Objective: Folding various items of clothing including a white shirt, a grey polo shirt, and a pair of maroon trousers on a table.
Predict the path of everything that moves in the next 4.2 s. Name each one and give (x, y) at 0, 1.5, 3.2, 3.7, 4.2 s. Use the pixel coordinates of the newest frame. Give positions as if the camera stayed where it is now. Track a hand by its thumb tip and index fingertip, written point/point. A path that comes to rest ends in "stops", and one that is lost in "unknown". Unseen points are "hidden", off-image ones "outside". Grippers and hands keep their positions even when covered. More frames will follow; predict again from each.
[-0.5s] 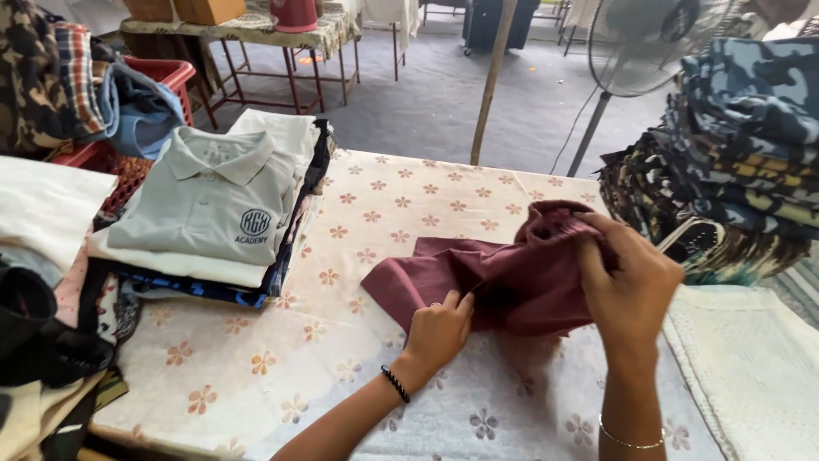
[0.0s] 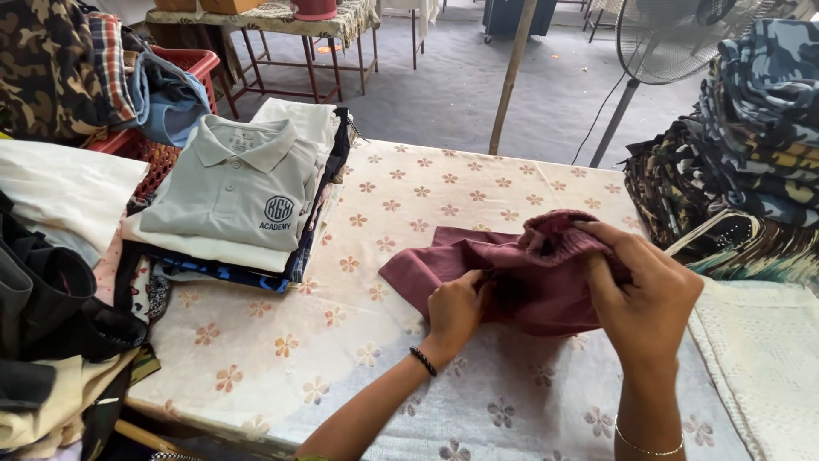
maroon trousers: (512, 279) (549, 278) (640, 340) (637, 342) (574, 324)
left hand: (490, 282)/(484, 274) (513, 333)/(520, 328) (452, 350)/(467, 299) (445, 293)/(453, 287) (360, 253)/(362, 248)
right hand: (597, 243)/(594, 221) (665, 210)/(672, 200) unknown

